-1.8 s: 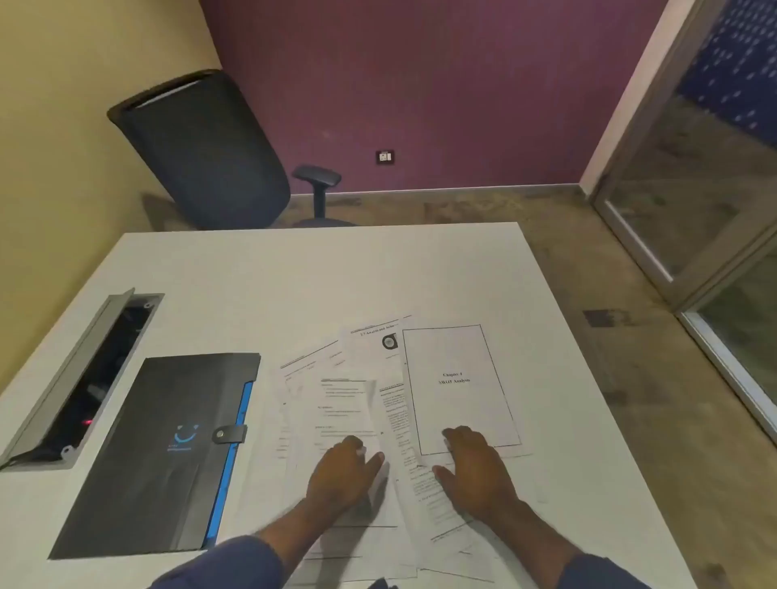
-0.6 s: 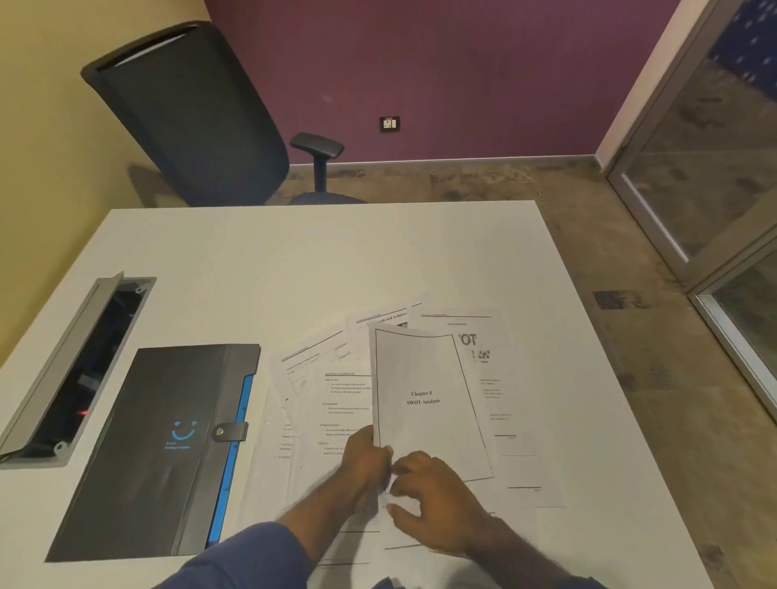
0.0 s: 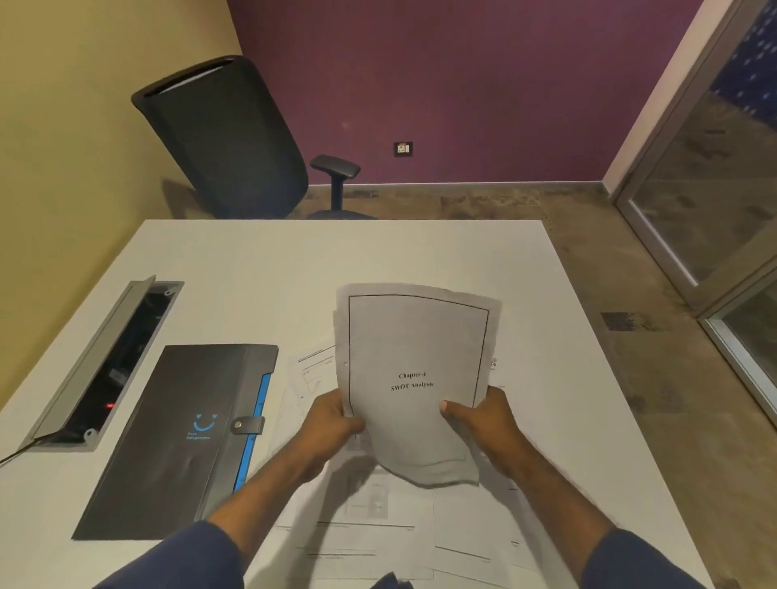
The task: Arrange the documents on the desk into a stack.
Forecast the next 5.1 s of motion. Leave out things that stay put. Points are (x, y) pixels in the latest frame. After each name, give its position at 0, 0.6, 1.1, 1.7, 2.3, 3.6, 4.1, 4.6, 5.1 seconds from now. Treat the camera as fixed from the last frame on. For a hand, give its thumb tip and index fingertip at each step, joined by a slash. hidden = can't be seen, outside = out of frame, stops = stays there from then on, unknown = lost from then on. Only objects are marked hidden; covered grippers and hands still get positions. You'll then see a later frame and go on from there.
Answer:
bordered chapter title page: (415, 381) (428, 399) (448, 414) (459, 408) (457, 425) hidden hidden hidden hidden
page with bullet points and diagram: (362, 476) (362, 476) (362, 476) (311, 443) (262, 414) (388, 384) (400, 438) (377, 413) (328, 419)
left hand: (359, 434)/(376, 407) (364, 418)/(360, 400) (346, 475)/(305, 457) (274, 435)/(279, 441) (245, 405)/(240, 401) (363, 376)/(361, 347) (372, 413)/(367, 396) (341, 401)/(344, 405) (295, 415)/(287, 410)
right hand: (442, 406)/(444, 386) (471, 414)/(465, 402) (487, 428)/(480, 424) (499, 422)/(492, 408) (497, 436)/(488, 423) (444, 399)/(441, 380) (446, 434)/(446, 423) (437, 438)/(429, 429) (436, 424)/(448, 407)

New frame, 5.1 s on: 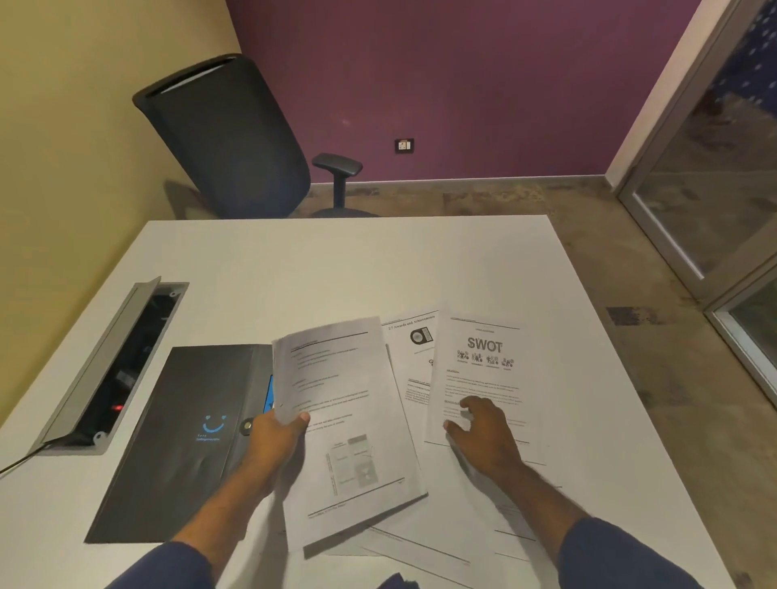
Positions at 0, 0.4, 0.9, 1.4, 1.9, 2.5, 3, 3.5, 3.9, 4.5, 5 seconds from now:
page with bullet points and diagram: (344, 419) (335, 435) (337, 437) (301, 398) hidden hidden hidden hidden hidden hidden hidden
SWOT heading page: (486, 391) (475, 365) (433, 361) (329, 394) (323, 457) (309, 477) (294, 480) (225, 558) hidden hidden hidden
mostly blank page with one paragraph: (443, 486) (443, 486) (443, 486) (443, 486) (443, 486) (437, 486) (423, 482) (359, 467) (369, 450) (385, 450) (407, 465)
left hand: (306, 415)/(297, 410) (299, 428)/(290, 423) (303, 431)/(295, 427) (326, 414)/(337, 409) (307, 438)/(311, 431) (278, 453)/(286, 432) (269, 435)/(280, 422) (317, 424)/(327, 403) (340, 409)/(355, 404) (366, 402)/(358, 372) (374, 430)/(369, 411)
right hand: (448, 422)/(459, 405) (424, 397)/(445, 400) (418, 422)/(426, 427) (336, 473)/(342, 471) (438, 452)/(453, 447) (476, 473)/(492, 475) (464, 384)/(450, 382) (451, 348)/(449, 347) (435, 372)/(437, 362) (442, 392)/(448, 382) (448, 440)/(446, 437)

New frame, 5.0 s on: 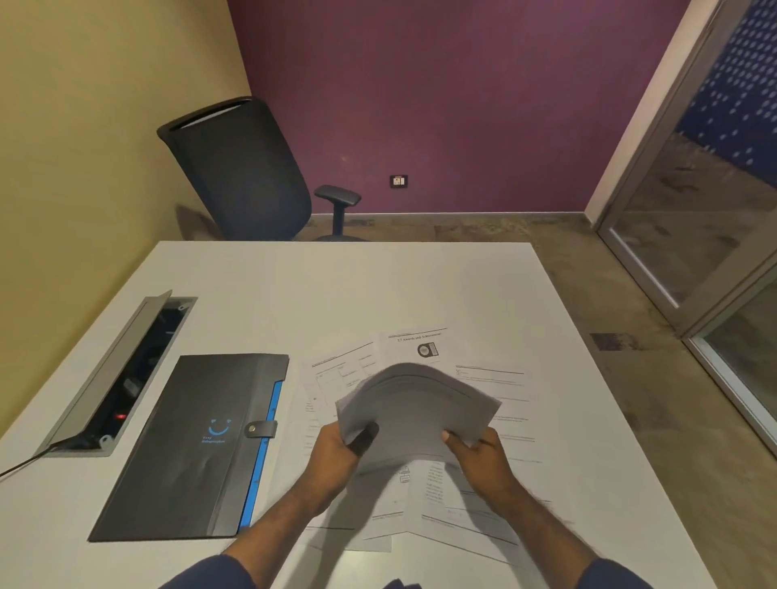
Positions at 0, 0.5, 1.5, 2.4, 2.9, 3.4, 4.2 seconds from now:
mostly blank page with one paragraph: (413, 415) (356, 395) (333, 411) (330, 406) (324, 411) hidden hidden
page with icon list: (512, 425) (512, 425) (485, 403) (433, 378) (381, 372) (354, 379) (372, 360)
page with tool pictures: (419, 350) (419, 350) (419, 350) (392, 306) (400, 367) hidden hidden
left hand: (377, 420)/(371, 405) (307, 396)/(308, 400) (293, 419)/(293, 424) (299, 418)/(298, 421) (306, 415)/(305, 414) (328, 398)/(331, 389) (347, 383)/(343, 352)
right hand: (444, 433)/(442, 429) (450, 420)/(453, 425) (447, 426)/(445, 427) (409, 415)/(401, 413) (359, 416)/(365, 417) (330, 435)/(333, 431) (414, 363)/(418, 341)

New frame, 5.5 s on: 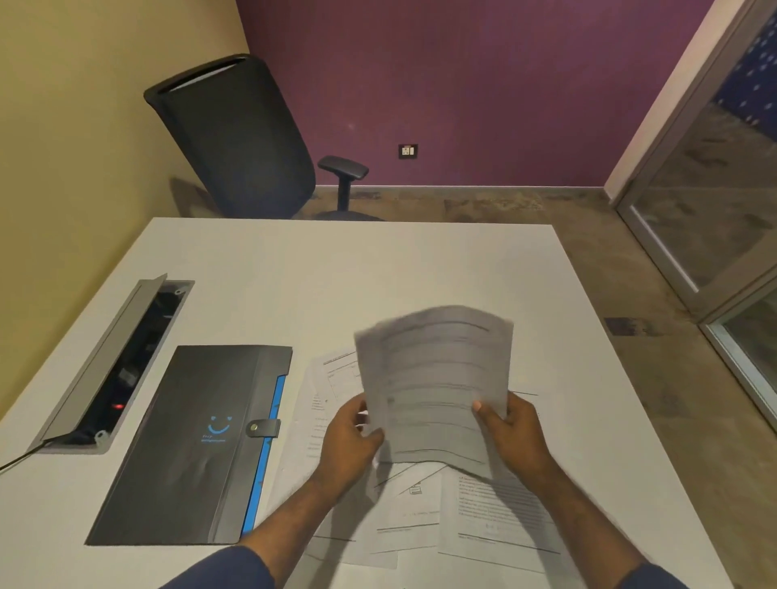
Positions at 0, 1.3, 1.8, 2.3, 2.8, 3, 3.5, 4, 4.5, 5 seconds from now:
page with icon list: (435, 386) (494, 412) (497, 413) (481, 417) (527, 372) (528, 351) hidden hidden hidden hidden
page with table and text: (340, 389) (403, 433) (385, 435) (369, 352) (425, 386) (442, 397) (435, 382) (437, 425) (455, 416) (499, 394)
page of dense text: (492, 500) (492, 500) (492, 500) (492, 500) (492, 500) (492, 500) (492, 500) (492, 500) (492, 500) (477, 529)
left hand: (388, 426)/(383, 400) (396, 458)/(346, 416) (349, 438)/(343, 436) (331, 356)/(333, 355) (382, 384)/(382, 366) (403, 396)/(403, 377) (400, 381)/(395, 349) (407, 432)/(400, 409) (412, 451)/(406, 423) (441, 492)/(414, 467)
right hand: (474, 402)/(470, 394) (532, 410)/(528, 397) (535, 416)/(533, 402) (518, 417)/(514, 406) (500, 385)/(497, 368) (497, 392)/(485, 375) (507, 360)/(471, 354) (470, 432)/(475, 420) (488, 427)/(488, 423) (534, 394)/(533, 374)

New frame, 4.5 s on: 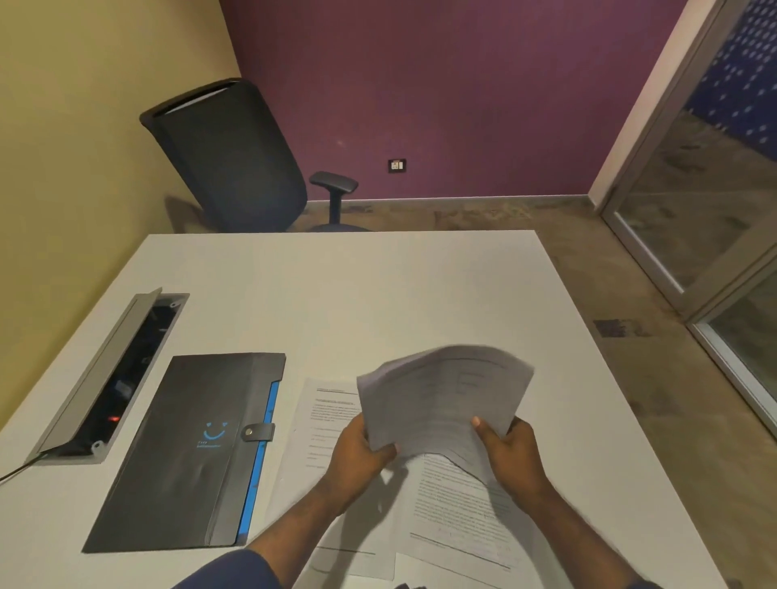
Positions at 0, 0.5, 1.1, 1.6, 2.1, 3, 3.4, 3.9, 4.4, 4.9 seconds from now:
page with table and text: (439, 407) (480, 385) (482, 394) (449, 403) (471, 402) hidden hidden hidden hidden hidden
page of dense text: (461, 510) (466, 516) (391, 436) (353, 446) (325, 407) (399, 380) (406, 345) (409, 381) (408, 396) (385, 362)
page with heading and sparse text: (318, 461) (318, 461) (318, 461) (296, 429) (301, 496) hidden hidden hidden hidden hidden
left hand: (402, 445)/(395, 418) (432, 486)/(406, 463) (355, 458)/(349, 456) (319, 470)/(286, 455) (275, 422)/(277, 415) (373, 406)/(374, 381) (376, 379)/(369, 355) (379, 382)/(373, 361) (378, 397)/(373, 389) (345, 369)/(348, 364)
right hand: (474, 418)/(472, 414) (516, 385)/(515, 367) (515, 394)/(515, 377) (484, 402)/(483, 385) (501, 400)/(501, 379) (449, 368)/(437, 358) (443, 380)/(440, 365) (451, 380)/(449, 369) (444, 405)/(444, 398) (442, 396)/(432, 381)

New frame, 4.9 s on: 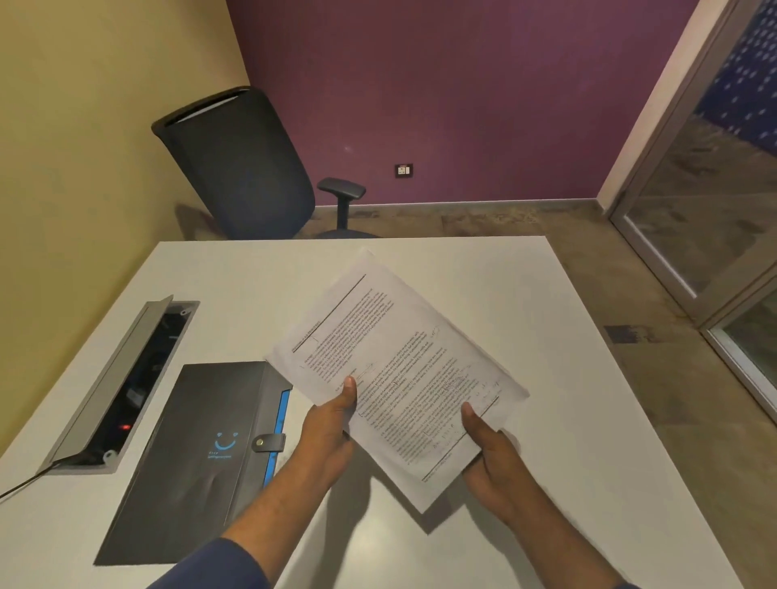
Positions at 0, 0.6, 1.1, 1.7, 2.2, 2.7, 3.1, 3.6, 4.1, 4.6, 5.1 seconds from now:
page of dense text: (401, 376) (415, 396) (421, 393) (453, 408) (439, 391) (438, 395) (419, 413) (423, 434) (423, 415) (426, 400) (449, 414)
left hand: (358, 381)/(361, 375) (285, 351)/(300, 357) (357, 399)/(358, 383) (377, 426)/(381, 409) (383, 417)/(380, 417) (380, 418)/(381, 423) (366, 374)/(345, 392) (371, 363)/(381, 340) (374, 387)/(388, 382) (401, 428)/(403, 438) (397, 436)/(409, 448)
right hand: (457, 409)/(446, 393) (482, 417)/(472, 391) (484, 403)/(477, 382) (486, 435)/(491, 412) (485, 426)/(482, 426) (478, 441)/(483, 461) (489, 394)/(516, 338) (443, 410)/(452, 417) (452, 405)/(447, 390) (448, 431)/(446, 432) (459, 442)/(454, 455)

